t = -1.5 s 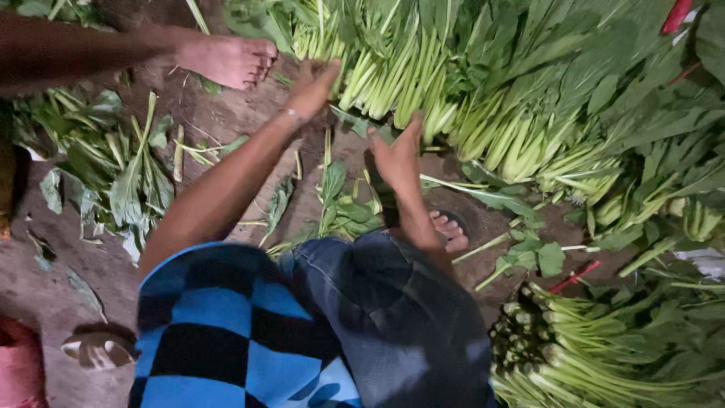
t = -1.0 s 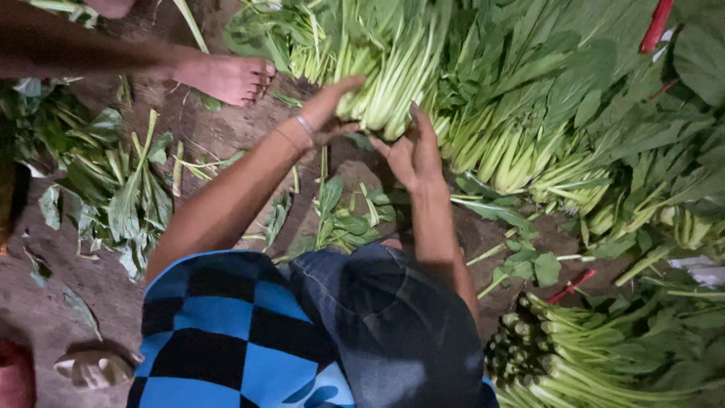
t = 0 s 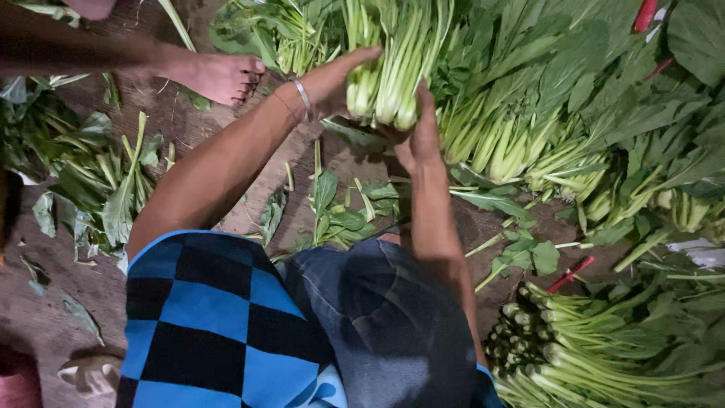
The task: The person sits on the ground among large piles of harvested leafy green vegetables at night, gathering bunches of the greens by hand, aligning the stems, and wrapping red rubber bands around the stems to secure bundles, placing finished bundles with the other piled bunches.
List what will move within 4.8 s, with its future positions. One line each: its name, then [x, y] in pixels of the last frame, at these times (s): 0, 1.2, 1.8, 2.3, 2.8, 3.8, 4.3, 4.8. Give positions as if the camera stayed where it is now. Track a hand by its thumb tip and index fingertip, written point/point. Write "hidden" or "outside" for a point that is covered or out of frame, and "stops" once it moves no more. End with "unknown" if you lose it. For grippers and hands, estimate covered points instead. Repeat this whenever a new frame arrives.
bunch of leafy greens: [399, 51] [413, 75] [588, 218] [469, 204] outside [573, 389] [589, 404] hidden
left hand: [376, 46]/[394, 66] [352, 156]/[371, 156] [471, 219]/[472, 198] [413, 237]/[427, 217] [544, 398]/[572, 354] [553, 381]/[609, 376] [574, 371]/[633, 367] [403, 124]/[389, 101]
right hand: [425, 81]/[396, 70] [404, 167]/[382, 138] [522, 292]/[573, 279] [448, 250]/[464, 246] [542, 407]/[526, 399] [545, 389]/outside outside [490, 188]/[507, 179]

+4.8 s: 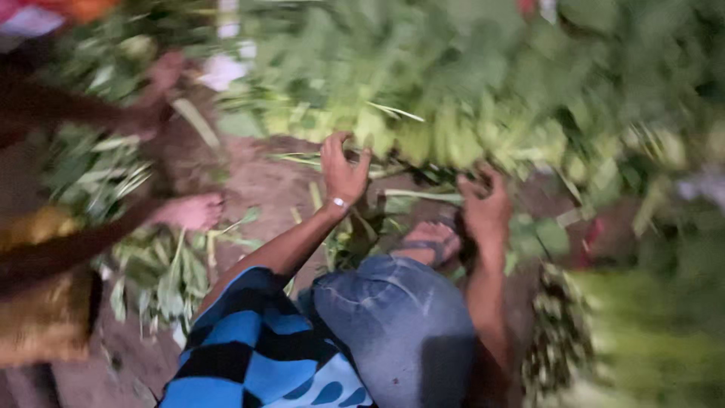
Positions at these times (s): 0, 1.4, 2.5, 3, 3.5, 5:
bunch of leafy greens: [436, 108] [443, 96] [456, 80] [489, 100] [542, 95] [526, 98]
left hand: [368, 150]/[349, 135] [435, 162]/[416, 148] [365, 107]/[360, 85] [441, 111]/[459, 120] [481, 149]/[509, 149] [473, 131]/[498, 135]
right hand: [466, 183]/[483, 172] [470, 117]/[466, 117] [465, 118]/[472, 99] [506, 152]/[494, 130] [497, 168]/[533, 142] [463, 139]/[482, 137]

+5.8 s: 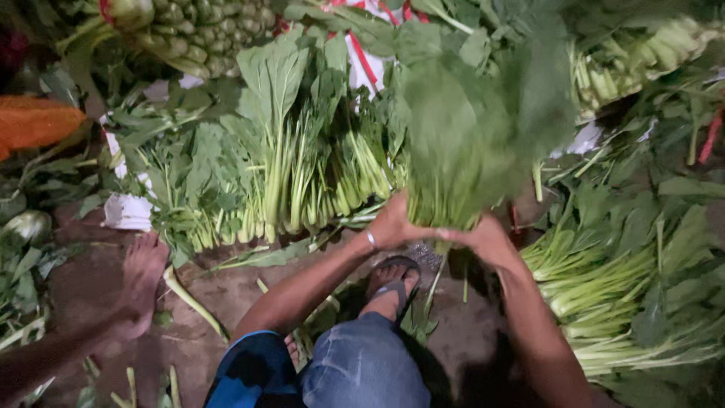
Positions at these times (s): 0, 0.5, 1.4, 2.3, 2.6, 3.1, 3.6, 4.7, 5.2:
bunch of leafy greens: [470, 147] [457, 293] [405, 242] [617, 314] [625, 318] [623, 326] hidden hidden hidden
bunch of leafy greens: hidden hidden hidden hidden hidden hidden hidden [305, 170] [372, 163]
left hand: [435, 231]/[434, 196] [427, 245]/[446, 225] [390, 262]/[391, 245] [590, 323]/[574, 266] [601, 315]/[624, 254] [598, 345]/[647, 324] [476, 248]/[482, 213] [296, 198]/[283, 196] [384, 232]/[367, 206]
right hand: [442, 232]/[443, 208] [435, 256]/[439, 231] [422, 270]/[426, 251] [595, 347]/[603, 350] [593, 348]/[628, 379] [576, 347]/[628, 358] [601, 377]/[640, 375] [310, 207]/[343, 197] [411, 180]/[382, 183]

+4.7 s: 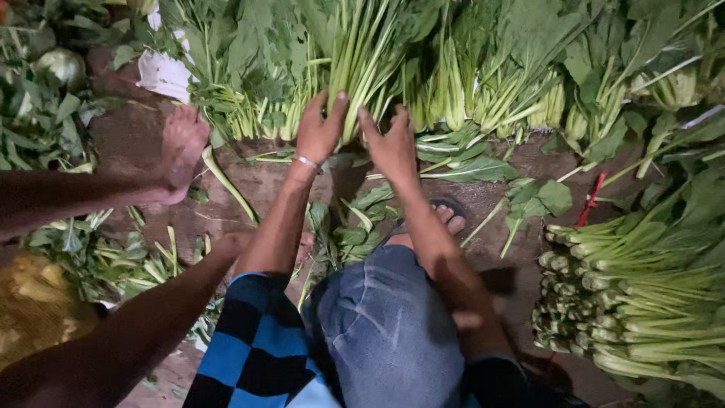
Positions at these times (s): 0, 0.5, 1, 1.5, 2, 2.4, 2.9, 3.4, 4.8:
bunch of leafy greens: [360, 57] [445, 68] [492, 76] [495, 81] [480, 87] [475, 86] [472, 103] [503, 107] [486, 105]
small leafy stalk: hidden hidden hidden hidden [402, 98] [402, 93] [297, 91] [282, 294] hidden
left hand: [343, 92]/[328, 84] [436, 158]/[424, 122] [446, 122]/[404, 67] [430, 108]/[438, 80] [399, 101]/[412, 98] [431, 126]/[415, 115] [299, 137]/[295, 130] [287, 263]/[284, 249] [459, 165]/[481, 167]
right hand: [358, 107]/[397, 101] [489, 103]/[449, 96] [507, 124]/[457, 115] [519, 114]/[454, 97] [501, 117]/[460, 93] [499, 115]/[453, 100] [496, 138]/[460, 115] [513, 166]/[491, 136] [451, 213]/[503, 175]

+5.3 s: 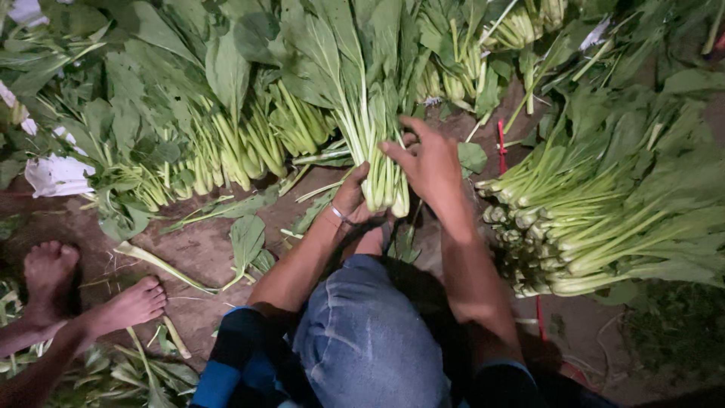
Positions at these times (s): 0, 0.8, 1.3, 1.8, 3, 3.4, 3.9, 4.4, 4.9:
bunch of leafy greens: [365, 113] [376, 117] [383, 92] [359, 205] [593, 226] hidden hidden hidden hidden
red plastic tie: [501, 147] [501, 147] [501, 147] [501, 147] [501, 147] [526, 321] [545, 315] [582, 200] [526, 144]
left hand: [365, 164]/[397, 155] [368, 163]/[387, 158] [366, 209]/[365, 171] [397, 192]/[395, 174] [574, 239]/[601, 173] [582, 253]/[644, 211] [571, 262]/[620, 240] [608, 212]/[624, 188] [487, 142]/[475, 140]
right hand: [384, 146]/[406, 118] [393, 159]/[390, 157] [367, 200]/[373, 171] [413, 193]/[404, 170] [577, 241]/[616, 265] [559, 325]/[548, 316] [581, 354]/[569, 341] [597, 233]/[609, 238] [538, 179]/[543, 192]

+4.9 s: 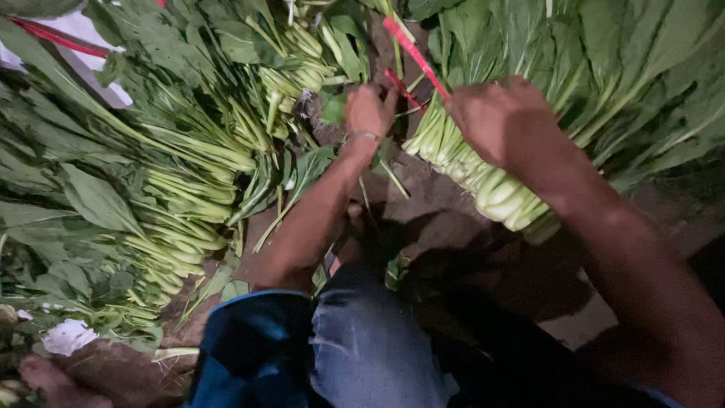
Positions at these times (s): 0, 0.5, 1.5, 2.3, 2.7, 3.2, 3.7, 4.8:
large stack of leafy greens: [538, 102] [538, 102] [538, 102] [538, 102] [533, 126] [560, 127] [554, 149] [483, 107]
red plastic tie: [431, 75] [423, 82] [423, 98] [498, 171] [470, 229] [510, 219] [467, 171] [419, 129]
left hand: [401, 85]/[390, 88] [418, 88]/[410, 98] [418, 107]/[421, 96] [588, 135]/[635, 91] [569, 210]/[553, 189] [547, 214]/[548, 194] [611, 116]/[605, 111] [427, 68]/[405, 93]
right hand: [453, 117]/[470, 124] [436, 99]/[442, 97] [410, 105]/[409, 98] [398, 148]/[397, 139] [420, 209]/[400, 189] [578, 168]/[556, 179] [680, 187]/[626, 183] [560, 169]/[574, 156]

